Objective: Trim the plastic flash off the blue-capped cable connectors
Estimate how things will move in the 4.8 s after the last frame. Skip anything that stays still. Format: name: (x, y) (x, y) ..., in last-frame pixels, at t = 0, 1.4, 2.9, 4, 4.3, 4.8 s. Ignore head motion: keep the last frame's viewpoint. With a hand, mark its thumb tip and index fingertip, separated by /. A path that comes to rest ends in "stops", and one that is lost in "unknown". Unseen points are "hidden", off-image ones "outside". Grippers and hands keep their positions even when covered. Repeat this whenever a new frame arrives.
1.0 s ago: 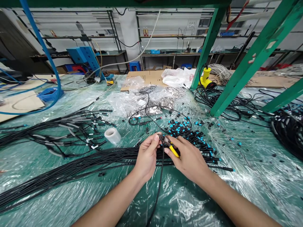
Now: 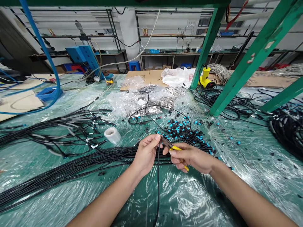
left hand: (161, 136)/(162, 139) (157, 134)/(160, 144) (158, 134)/(162, 135) (159, 136)/(162, 136) (160, 135)/(162, 138) (158, 133)/(162, 131)
right hand: (171, 152)/(165, 154) (168, 148)/(166, 136) (167, 148)/(167, 133) (165, 152)/(165, 154) (164, 151)/(163, 155) (166, 148)/(166, 145)

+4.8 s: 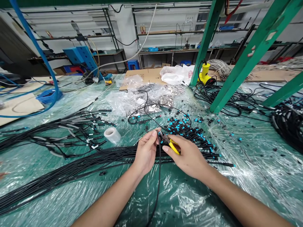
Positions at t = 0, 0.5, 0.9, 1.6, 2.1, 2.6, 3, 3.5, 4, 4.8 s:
yellow-handled cutters: (171, 144) (170, 145) (170, 144) (169, 147) (178, 138) (173, 140) (173, 141) (178, 146) (173, 140) (174, 139)
black cable with connector: (160, 175) (160, 174) (161, 174) (160, 176) (152, 176) (157, 175) (155, 174) (150, 175) stops
left hand: (157, 131)/(161, 129) (158, 133)/(161, 130) (158, 133)/(162, 130) (157, 132)/(162, 133) (164, 137)/(164, 134) (162, 136)/(163, 131) stops
right hand: (165, 147)/(165, 143) (166, 147)/(165, 137) (166, 147)/(165, 139) (163, 150)/(164, 154) (176, 140)/(174, 132) (169, 142)/(169, 127) (169, 142)/(169, 131) (174, 138)/(162, 143) (168, 143)/(169, 127) (168, 142)/(166, 132)

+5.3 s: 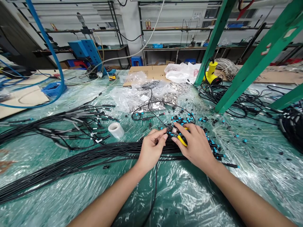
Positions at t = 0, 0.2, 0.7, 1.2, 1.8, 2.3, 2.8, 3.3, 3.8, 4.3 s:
yellow-handled cutters: (179, 136) (179, 137) (178, 137) (178, 136) (176, 137) (176, 138) (201, 131) (184, 132) (187, 131) (190, 130)
black cable with connector: (157, 172) (157, 171) (157, 172) (158, 172) (162, 172) (158, 173) (144, 169) (155, 170) (154, 174) (154, 173)
left hand: (167, 136)/(169, 130) (168, 136)/(170, 130) (168, 135)/(170, 129) (165, 132)/(166, 127) (167, 133)/(168, 128) (166, 134)/(169, 129) (154, 126)/(156, 122) (164, 133)/(168, 126) (172, 141)/(175, 138) (171, 140)/(173, 140)
right hand: (174, 139)/(175, 123) (174, 139)/(174, 124) (174, 139)/(173, 128) (174, 137)/(174, 126) (172, 139)/(173, 124) (172, 139)/(171, 127) (199, 122)/(181, 124) (178, 135)/(178, 122) (178, 135)/(180, 133) (181, 133)/(180, 130)

